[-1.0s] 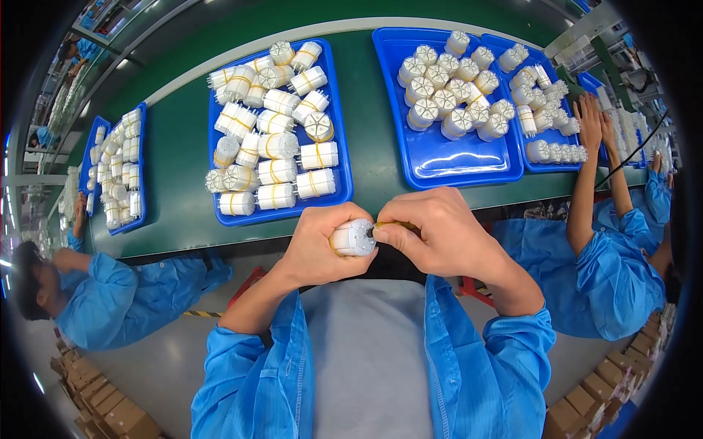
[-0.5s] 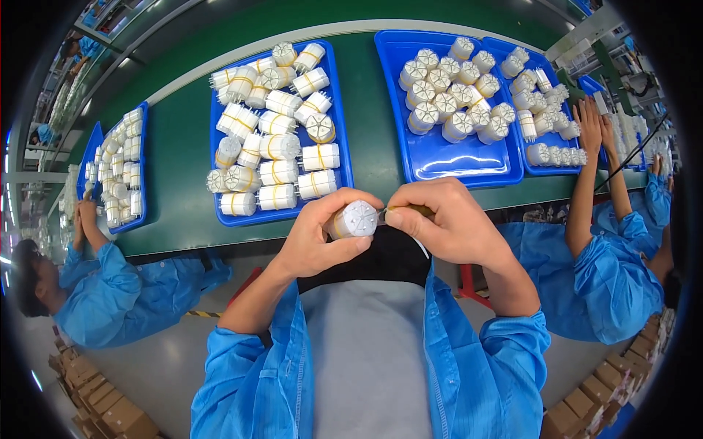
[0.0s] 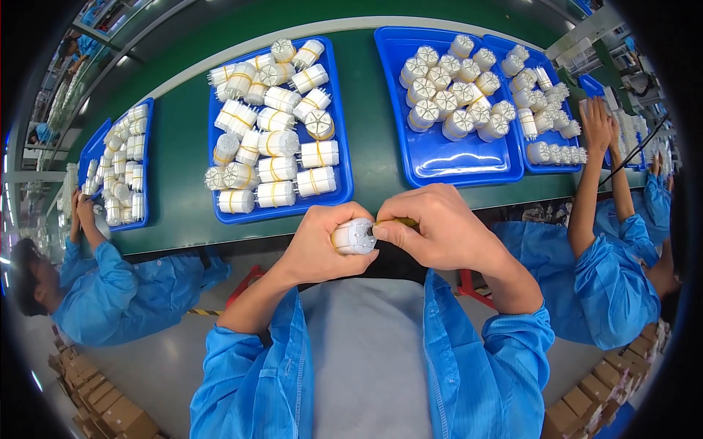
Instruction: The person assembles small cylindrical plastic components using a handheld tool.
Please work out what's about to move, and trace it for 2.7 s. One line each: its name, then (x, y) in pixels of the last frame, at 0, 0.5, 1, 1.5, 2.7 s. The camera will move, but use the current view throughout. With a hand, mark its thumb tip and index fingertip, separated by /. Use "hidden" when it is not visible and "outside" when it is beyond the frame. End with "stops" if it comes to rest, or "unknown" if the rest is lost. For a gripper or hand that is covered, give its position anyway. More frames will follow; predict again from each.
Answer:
rubber-banded bundle of white plastic components: (354, 236) (352, 234) (348, 233) (349, 234) (456, 126)
small yellow-handled tool: (397, 223) (396, 218) (388, 225) (386, 227) (472, 139)
left hand: (373, 256)/(368, 234) (372, 254)/(367, 231) (369, 252)/(363, 231) (368, 253)/(364, 233) (233, 117)/(217, 96)
right hand: (381, 230)/(391, 232) (382, 228)/(387, 227) (374, 228)/(379, 225) (372, 232)/(379, 229) (455, 131)/(474, 113)

